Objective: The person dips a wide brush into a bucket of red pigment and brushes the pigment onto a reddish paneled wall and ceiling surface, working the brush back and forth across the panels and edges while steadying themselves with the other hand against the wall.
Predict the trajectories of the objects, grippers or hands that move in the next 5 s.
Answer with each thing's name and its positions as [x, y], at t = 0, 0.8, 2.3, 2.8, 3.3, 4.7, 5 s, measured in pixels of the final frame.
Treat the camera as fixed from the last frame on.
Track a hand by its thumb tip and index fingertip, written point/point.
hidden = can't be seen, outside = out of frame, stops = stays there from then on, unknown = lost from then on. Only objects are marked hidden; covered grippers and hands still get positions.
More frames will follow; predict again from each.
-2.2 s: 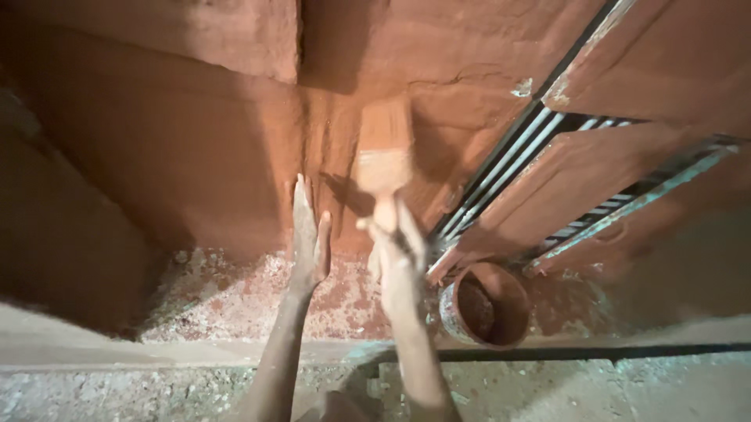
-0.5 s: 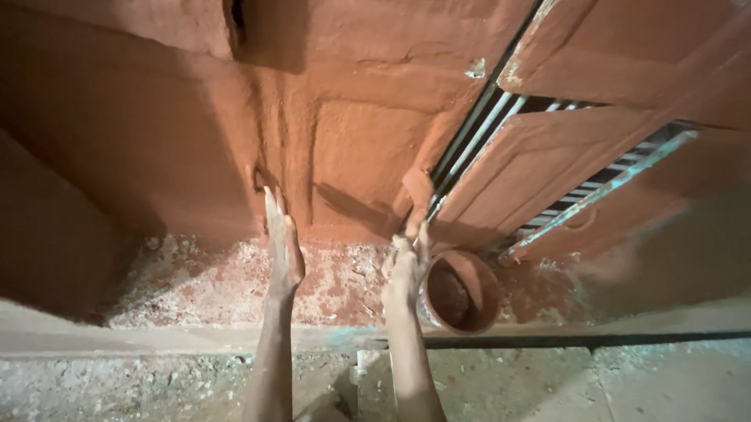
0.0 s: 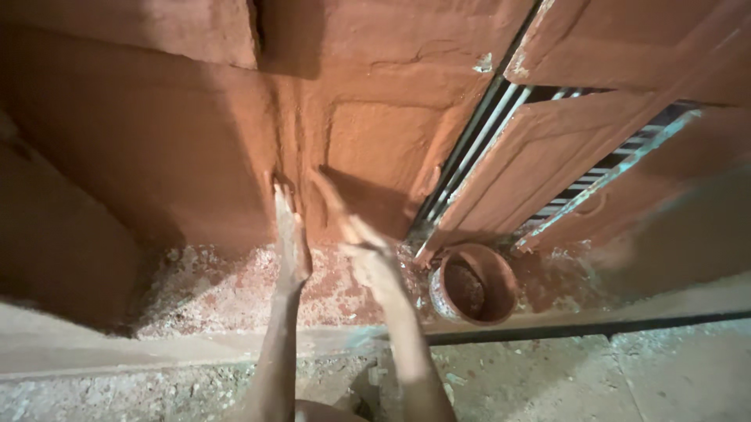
wide paint brush: [337, 209] [422, 199] [426, 169] [462, 165] [342, 160] [310, 173] [316, 169]
left hand: [295, 222]/[282, 185] [290, 211]/[280, 175] [266, 192]/[265, 155] [277, 189]/[278, 154] [269, 198]/[268, 161] [258, 198]/[259, 167] [250, 202]/[254, 172]
right hand: [345, 248]/[354, 215] [400, 228]/[424, 210] [399, 193]/[427, 160] [434, 199]/[466, 172] [334, 223]/[354, 169] [307, 219]/[321, 168] [312, 235]/[328, 194]

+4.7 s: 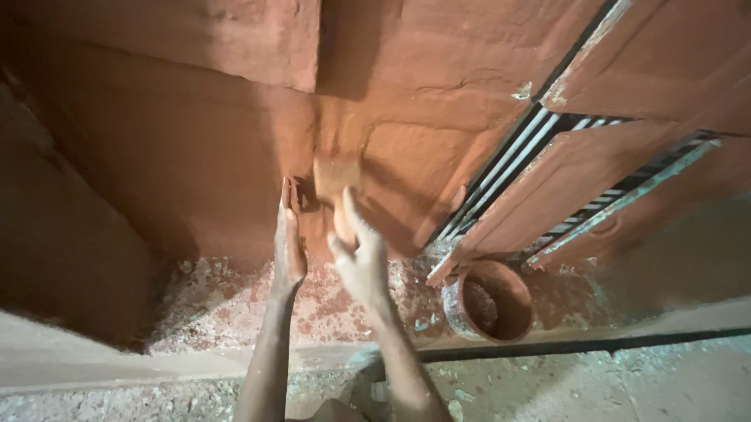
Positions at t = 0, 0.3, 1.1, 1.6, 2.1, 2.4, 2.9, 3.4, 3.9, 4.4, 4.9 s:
wide paint brush: [339, 190] [340, 185] [457, 199] [401, 175] [387, 172] [502, 168] [442, 149] [376, 171] [412, 196] [466, 202] [423, 215]
left hand: [285, 214]/[284, 182] [277, 217]/[278, 186] [332, 202]/[320, 167] [329, 202]/[314, 168] [328, 200]/[308, 157] [350, 175]/[335, 131] [350, 170]/[337, 130] [333, 187]/[321, 146] [323, 214]/[307, 174] [331, 218]/[318, 183] [328, 221]/[314, 190]
right hand: [333, 236]/[351, 185] [334, 251]/[351, 210] [442, 231]/[463, 209] [411, 223]/[414, 189] [394, 223]/[403, 183] [478, 204]/[504, 177] [456, 206]/[459, 166] [396, 225]/[394, 182] [394, 224]/[417, 190] [441, 239]/[464, 213] [409, 255]/[425, 226]

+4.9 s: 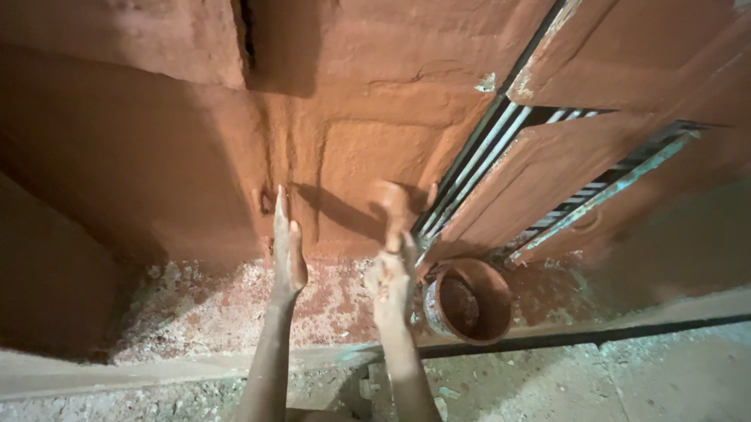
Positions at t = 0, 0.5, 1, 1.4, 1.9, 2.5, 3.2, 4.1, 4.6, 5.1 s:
wide paint brush: [398, 215] [325, 228] [321, 230] [431, 213] [349, 264] [382, 235] [360, 231] [322, 248] [319, 250] [309, 169]
left hand: [293, 224]/[280, 191] [283, 226]/[272, 192] [284, 227]/[270, 190] [305, 224]/[289, 189] [310, 224]/[293, 192] [341, 227]/[321, 192] [326, 231]/[304, 195] [299, 224]/[276, 188] [276, 227]/[256, 192] [261, 230]/[242, 194]
right hand: [382, 256]/[400, 225] [336, 280]/[340, 240] [326, 272]/[337, 236] [407, 255]/[429, 231] [354, 296]/[359, 264] [378, 281]/[390, 249] [354, 275]/[369, 242] [326, 287]/[332, 247] [317, 300]/[329, 261] [301, 236]/[318, 188]

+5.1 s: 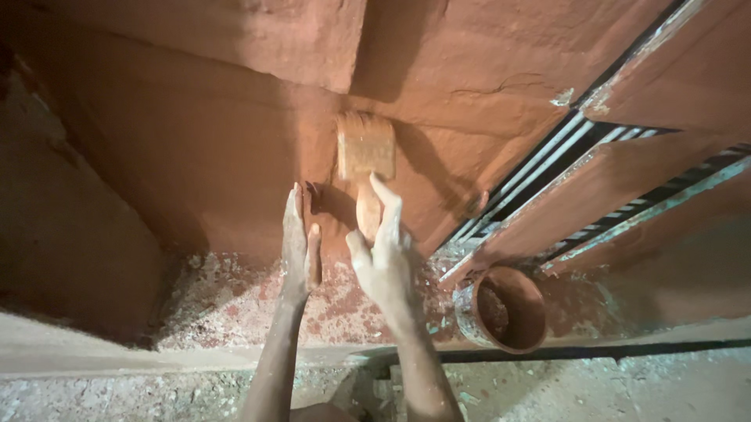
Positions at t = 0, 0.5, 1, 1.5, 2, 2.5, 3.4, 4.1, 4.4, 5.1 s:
wide paint brush: [367, 170] [331, 219] [336, 263] [451, 222] [480, 218] [420, 206] [480, 212] [424, 204] [343, 276] [343, 266]
left hand: [313, 227]/[293, 190] [297, 223]/[279, 189] [307, 226]/[289, 192] [330, 223]/[302, 189] [354, 223]/[331, 185] [351, 224]/[326, 189] [345, 218]/[318, 182] [342, 217]/[317, 176] [334, 219]/[310, 182] [321, 225]/[303, 187]
right hand: [354, 236]/[376, 189] [331, 271]/[343, 231] [345, 309]/[347, 265] [409, 263]/[428, 228] [449, 263]/[474, 233] [414, 261]/[427, 225] [451, 251]/[478, 222] [405, 246]/[430, 211] [346, 300]/[354, 271] [341, 301]/[357, 265]

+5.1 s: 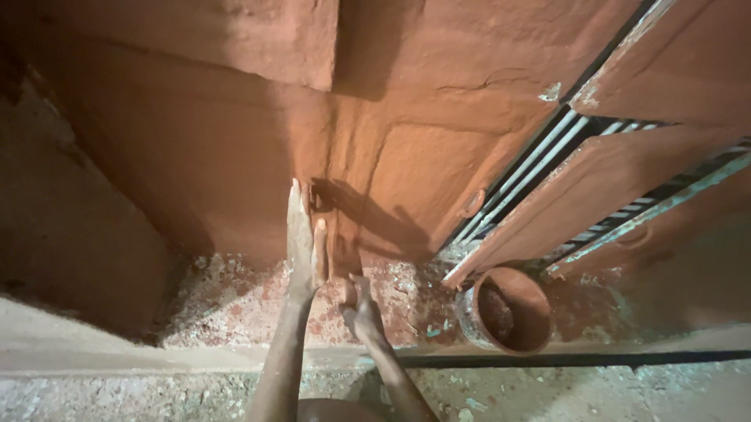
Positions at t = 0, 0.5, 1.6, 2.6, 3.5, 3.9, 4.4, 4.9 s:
wide paint brush: [345, 267] [354, 208] [346, 243] [371, 190] [372, 230] [362, 262] [367, 227] [364, 224]
left hand: [317, 223]/[301, 187] [314, 218]/[298, 183] [327, 213]/[312, 176] stops
right hand: [343, 302]/[360, 267] [347, 266]/[366, 222] [340, 287]/[354, 246] [360, 258]/[385, 210] [360, 282]/[381, 244] [361, 305]/[376, 264] [359, 287]/[376, 248] [356, 278]/[373, 233]

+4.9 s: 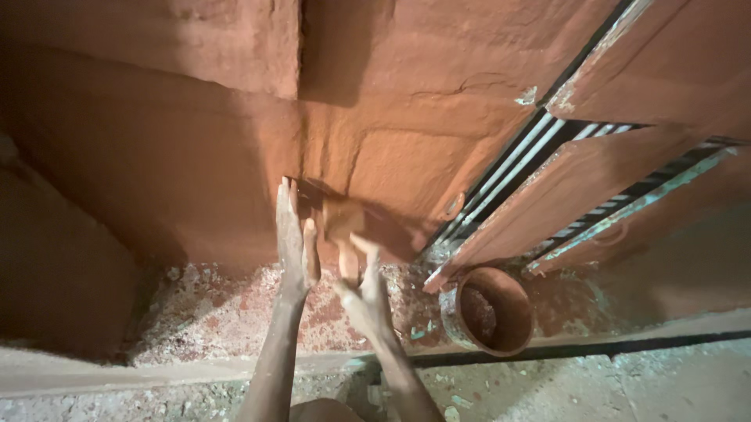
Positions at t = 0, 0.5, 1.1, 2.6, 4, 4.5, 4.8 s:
wide paint brush: [344, 230] [335, 283] [335, 274] [345, 283] [344, 270] [383, 189] [356, 262]
left hand: [306, 223]/[289, 184] [305, 223]/[287, 185] [306, 225]/[290, 187] [318, 227]/[301, 191] [316, 227]/[297, 191] [333, 234]/[319, 200] [334, 249]/[322, 213]
right hand: [337, 286]/[353, 239] [334, 325]/[359, 286] [337, 322]/[345, 279] [337, 312]/[348, 276] [341, 307]/[350, 263] [369, 258]/[394, 213] [356, 304]/[369, 265]

